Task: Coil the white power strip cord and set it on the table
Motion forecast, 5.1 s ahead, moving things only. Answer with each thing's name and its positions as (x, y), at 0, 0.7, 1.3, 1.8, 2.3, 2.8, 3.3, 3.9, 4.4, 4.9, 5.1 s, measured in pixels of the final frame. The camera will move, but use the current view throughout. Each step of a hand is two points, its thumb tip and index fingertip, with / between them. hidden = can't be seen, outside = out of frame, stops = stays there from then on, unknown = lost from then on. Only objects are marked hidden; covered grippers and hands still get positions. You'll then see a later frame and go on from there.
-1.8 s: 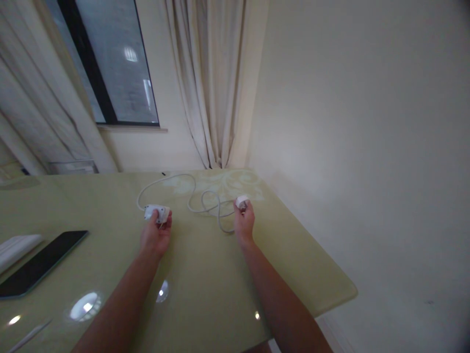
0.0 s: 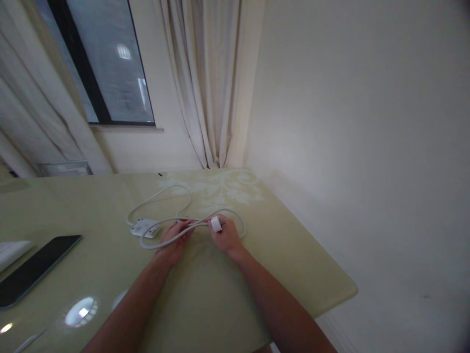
white power strip with cord and plug: (184, 222) (187, 225) (195, 220) (191, 222) (189, 225) (191, 227) (192, 227) (194, 232) (195, 241) (201, 211) (198, 212)
right hand: (209, 225)/(204, 225) (209, 216)/(212, 213) (227, 209)/(226, 204) (212, 221)/(207, 215) (209, 224)/(203, 212) (219, 211)/(218, 202) (217, 208)/(215, 223) (223, 218)/(210, 234) (207, 232)/(206, 234) (253, 150)/(239, 157) (244, 154)/(230, 157)

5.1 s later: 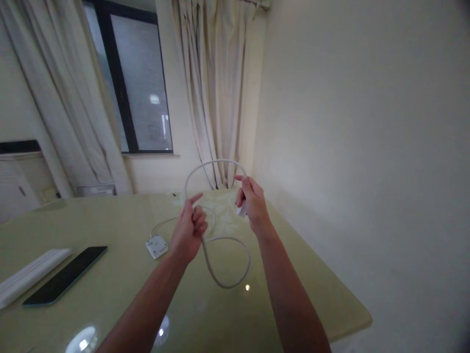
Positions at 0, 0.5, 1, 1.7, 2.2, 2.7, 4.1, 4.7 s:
white power strip with cord and plug: (206, 226) (201, 223) (198, 225) (196, 234) (196, 237) (202, 224) (216, 210) (208, 222)
left hand: (193, 198)/(200, 198) (202, 196)/(200, 190) (204, 197)/(205, 197) (209, 199)/(209, 207) (218, 202)/(215, 207) (211, 197)/(214, 206) (217, 218)/(222, 224) (217, 225)/(220, 219)
right hand: (243, 176)/(233, 179) (224, 195)/(217, 184) (213, 207)/(218, 218) (216, 204)/(218, 205) (223, 203)/(216, 193) (222, 198)/(223, 200) (237, 181)/(237, 190) (215, 191)/(207, 201)

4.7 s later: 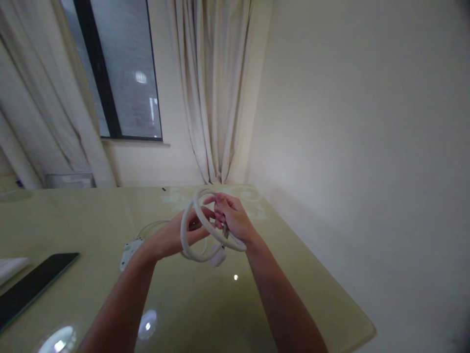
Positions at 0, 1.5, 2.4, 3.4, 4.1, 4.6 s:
white power strip with cord and plug: (206, 229) (226, 211) (215, 207) (230, 203) (215, 225) (228, 216)
left hand: (216, 233)/(219, 224) (210, 227)/(215, 230) (190, 191)/(202, 205) (228, 217)/(234, 220) (210, 200)/(211, 219) (215, 208)/(210, 215)
right hand: (216, 194)/(205, 204) (259, 173)/(243, 187) (253, 179)/(243, 191) unknown

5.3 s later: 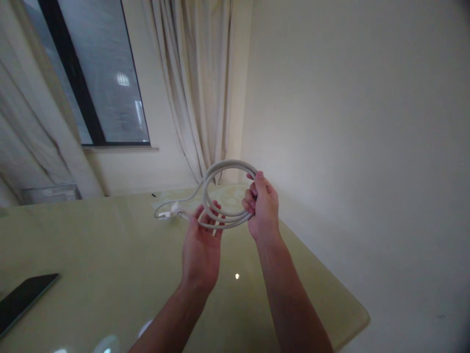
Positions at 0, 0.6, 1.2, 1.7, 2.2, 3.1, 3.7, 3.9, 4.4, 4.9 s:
white power strip with cord and plug: (220, 198) (206, 202) (207, 206) (97, 198) (175, 214) (209, 246) (190, 243) (188, 245) (204, 253) (225, 238)
left hand: (195, 214)/(208, 208) (194, 205)/(194, 202) (192, 197)/(192, 200) (78, 193)/(79, 190) (154, 201)/(148, 212) (206, 223)/(207, 209) (186, 216)/(181, 222) (186, 219)/(181, 225) (199, 228)/(201, 212) (215, 243)/(213, 229)
right hand: (260, 168)/(248, 178) (237, 176)/(226, 186) (243, 175)/(222, 189) (170, 272)/(170, 266) (222, 204)/(224, 205) (219, 189)/(216, 197) (205, 216)/(195, 199) (200, 220)/(200, 190) (204, 236)/(205, 231) unknown

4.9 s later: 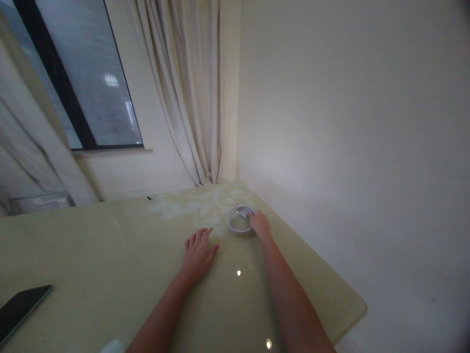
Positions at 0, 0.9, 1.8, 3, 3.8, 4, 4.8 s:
white power strip with cord and plug: (223, 239) (248, 219) (248, 219) (248, 219) (247, 218) (244, 219) (171, 250)
left hand: (214, 244)/(211, 230) (199, 249)/(204, 239) (206, 278)/(202, 293) (206, 279)/(202, 294) (195, 259)/(188, 274) (192, 255)/(186, 272) (159, 242)/(159, 246)

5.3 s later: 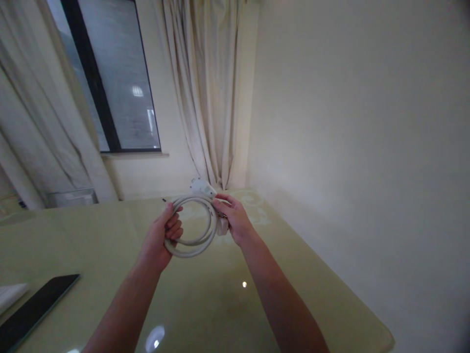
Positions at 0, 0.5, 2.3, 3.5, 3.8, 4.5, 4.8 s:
white power strip with cord and plug: (195, 220) (191, 215) (200, 246) (199, 231) (218, 227) (199, 259) (196, 255)
left hand: (174, 201)/(179, 209) (151, 205)/(152, 215) unknown
right hand: (212, 201)/(215, 196) (227, 194)/(231, 193) (209, 202)/(212, 200) (243, 193)/(250, 175) (295, 183)/(282, 182) (243, 229)/(242, 236) (263, 225)/(260, 232)

